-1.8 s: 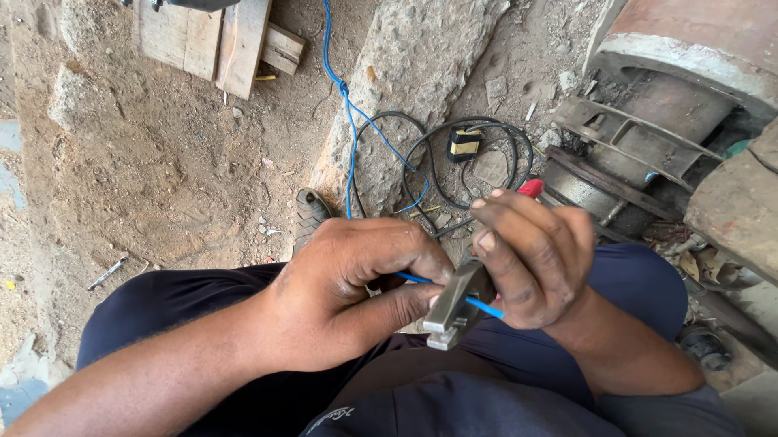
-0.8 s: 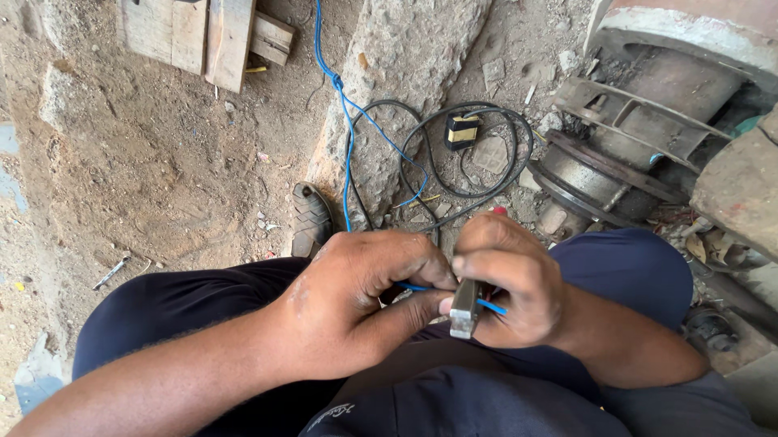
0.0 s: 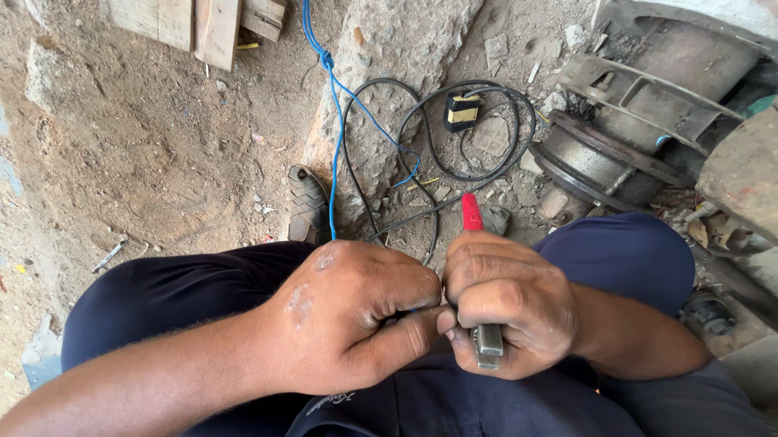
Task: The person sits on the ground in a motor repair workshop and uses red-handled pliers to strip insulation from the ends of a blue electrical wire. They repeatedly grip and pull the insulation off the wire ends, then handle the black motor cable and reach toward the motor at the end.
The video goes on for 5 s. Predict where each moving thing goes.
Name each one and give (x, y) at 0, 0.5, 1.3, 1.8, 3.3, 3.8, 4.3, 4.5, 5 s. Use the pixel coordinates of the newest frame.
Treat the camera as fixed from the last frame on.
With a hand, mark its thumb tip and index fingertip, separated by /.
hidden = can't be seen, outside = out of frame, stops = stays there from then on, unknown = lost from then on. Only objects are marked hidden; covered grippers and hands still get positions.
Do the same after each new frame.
red-handled pliers: (485, 325) (499, 318) (492, 215) (481, 175) (459, 130) outside hidden hidden hidden
blue electrical wire: (425, 305) (435, 303) (447, 249) (453, 219) (330, 45) outside outside outside (411, 56)
left hand: (437, 334)/(418, 326) (429, 323)/(398, 321) (432, 266)/(430, 259) (442, 241)/(431, 243) (324, 59)/(337, 81) outside unknown
right hand: (444, 324)/(463, 313) (453, 311)/(478, 302) (570, 146)/(513, 168) (550, 100)/(497, 107) (465, 146)/(467, 130) outside unknown

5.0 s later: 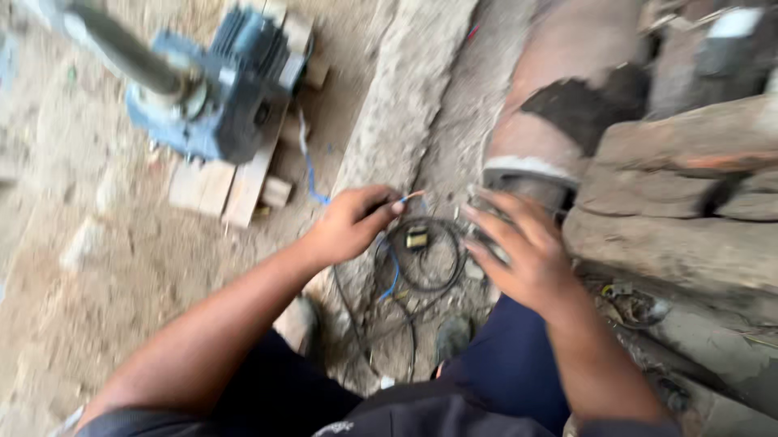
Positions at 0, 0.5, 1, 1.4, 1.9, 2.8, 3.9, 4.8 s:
blue electrical wire: (400, 202) (403, 217) (419, 221) (422, 214) (426, 210) (423, 225) (417, 228) (382, 213)
left hand: (397, 211)/(398, 210) (392, 226)/(394, 238) (410, 242)/(405, 228) (413, 224)/(408, 229) (417, 223)/(414, 219) (414, 231)/(413, 239) (410, 236)/(402, 234) (377, 220)/(372, 219)
right hand: (482, 245)/(485, 213) (416, 221)/(414, 203) (430, 225)/(418, 227) (427, 226)/(432, 209) (445, 219)/(448, 193) (434, 233)/(435, 219) (423, 235)/(427, 218) (440, 251)/(441, 247)

